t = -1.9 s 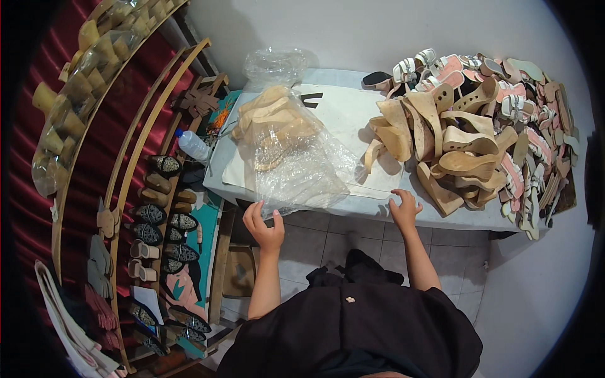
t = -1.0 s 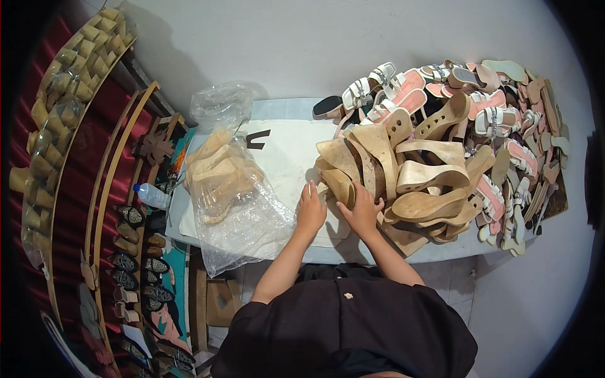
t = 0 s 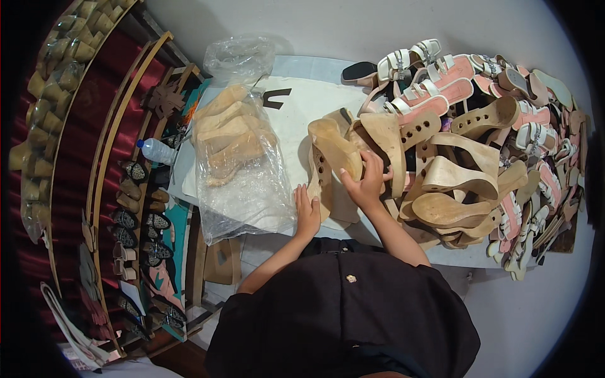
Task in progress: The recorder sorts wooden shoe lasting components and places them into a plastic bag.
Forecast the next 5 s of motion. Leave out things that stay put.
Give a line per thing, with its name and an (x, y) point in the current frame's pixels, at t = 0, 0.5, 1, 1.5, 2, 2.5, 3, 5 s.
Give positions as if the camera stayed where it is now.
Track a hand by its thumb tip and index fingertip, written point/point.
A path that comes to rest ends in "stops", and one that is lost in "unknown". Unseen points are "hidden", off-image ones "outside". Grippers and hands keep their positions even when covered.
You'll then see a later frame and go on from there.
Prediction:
wooden wedge sole with holes: (319, 180) (314, 192) (316, 192) (320, 198) (325, 204) (331, 210) (333, 213) (247, 189)
wooden wedge sole: (337, 159) (317, 164) (319, 162) (318, 168) (319, 170) (320, 170) (319, 169) (272, 183)
left hand: (314, 199)/(303, 186) (324, 209)/(311, 192) (314, 190)/(304, 178) (306, 166)/(300, 158) (319, 159)/(310, 154) (308, 167)/(310, 162) (315, 190)/(313, 182) (249, 182)/(267, 175)
right hand: (344, 172)/(360, 154) (323, 197)/(340, 179) (327, 200)/(339, 178) (329, 204)/(338, 182) (327, 207)/(339, 185) (320, 178)/(329, 163) (314, 184)/(323, 178) (264, 209)/(272, 181)

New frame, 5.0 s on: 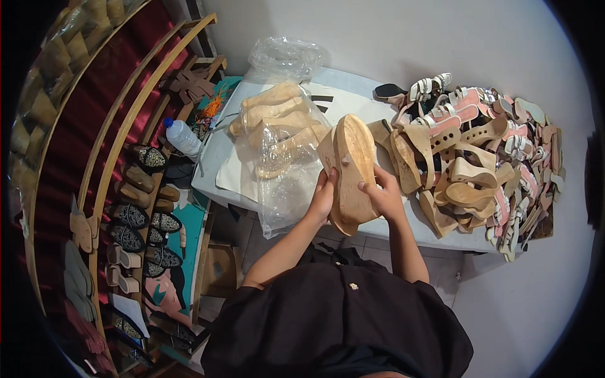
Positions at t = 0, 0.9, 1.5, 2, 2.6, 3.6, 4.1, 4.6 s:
wooden wedge sole with holes: (333, 175) (348, 199) (373, 223) (315, 234) (302, 201) (300, 142) stops
wooden wedge sole: (355, 170) (371, 196) (394, 228) (336, 227) (319, 187) (316, 158) (315, 161) (314, 164)
clear plastic bag of wooden soles: (285, 151) (285, 151) (297, 156) (298, 147) (294, 152) (291, 148) stops
left hand: (331, 169)/(338, 166) (332, 186)/(343, 179) (330, 217)/(332, 188) (315, 167)/(312, 164) (280, 209)/(277, 199) (291, 222)/(294, 218) (301, 219)/(303, 215) (300, 217)/(301, 211)
right hand: (361, 189)/(359, 167) (377, 216)/(361, 198) (406, 247)/(373, 215) (355, 221)/(329, 213) (327, 184)/(310, 182) (309, 147)/(295, 149) (311, 155)/(303, 155) (316, 160)/(306, 159)

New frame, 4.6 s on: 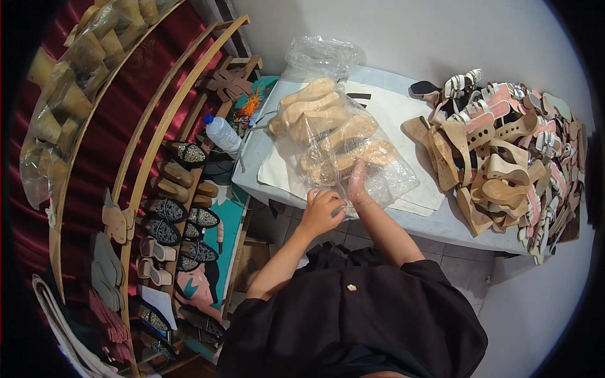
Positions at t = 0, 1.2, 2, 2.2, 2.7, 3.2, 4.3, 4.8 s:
left hand: (343, 212)/(343, 206) (318, 181)/(316, 174) (338, 180)/(341, 163) (342, 180)/(347, 165) (332, 191)/(339, 174) (327, 195)/(338, 179) (322, 206)/(328, 201) (331, 199)/(339, 196)
right hand: (357, 156)/(346, 155) (355, 154)/(353, 156) (350, 156)/(355, 152) (361, 159)/(358, 162) (392, 177)/(404, 152) (380, 185)/(373, 163) (392, 191)/(385, 191) (378, 187)/(369, 182)

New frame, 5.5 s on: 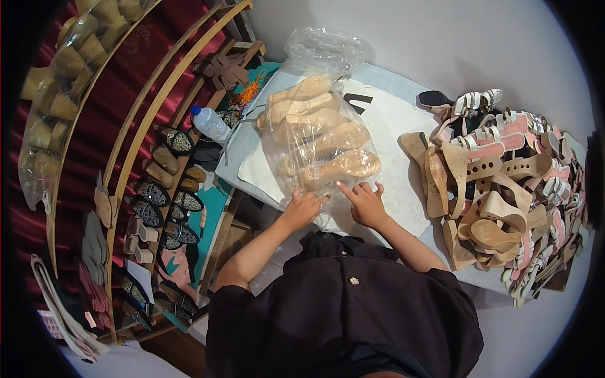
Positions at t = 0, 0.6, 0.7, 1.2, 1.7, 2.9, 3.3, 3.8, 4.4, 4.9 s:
left hand: (319, 212)/(325, 201) (315, 221)/(320, 215) (320, 219)/(324, 212) (334, 203)/(338, 201) (337, 204)/(337, 197) (329, 210)/(339, 201) (331, 207)/(337, 199) (330, 212)/(341, 204) (329, 201)/(335, 197) (327, 192)/(332, 182)
right hand: (357, 204)/(340, 185) (344, 204)/(333, 198) (346, 206)/(335, 199) (362, 220)/(350, 211) (347, 204)/(347, 198) (358, 217)/(354, 195) (347, 210)/(347, 193) (347, 200)/(351, 201) (353, 200)/(349, 193) (347, 190)/(347, 186)

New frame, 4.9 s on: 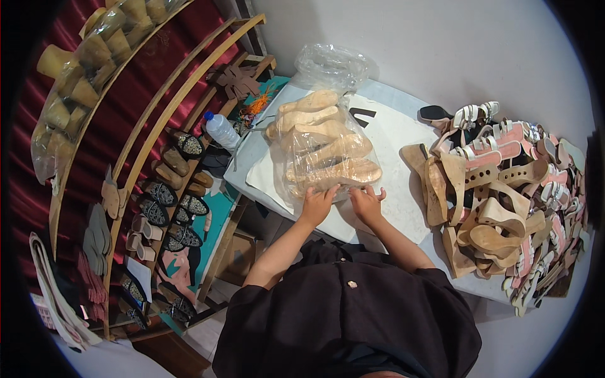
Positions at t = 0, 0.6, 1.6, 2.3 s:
left hand: (331, 199)/(337, 190) (329, 205)/(343, 195) (331, 201)/(335, 187) (329, 192)/(287, 203)
right hand: (351, 197)/(351, 194) (347, 193)/(350, 191) (364, 164)/(366, 164) (362, 164)/(372, 161)

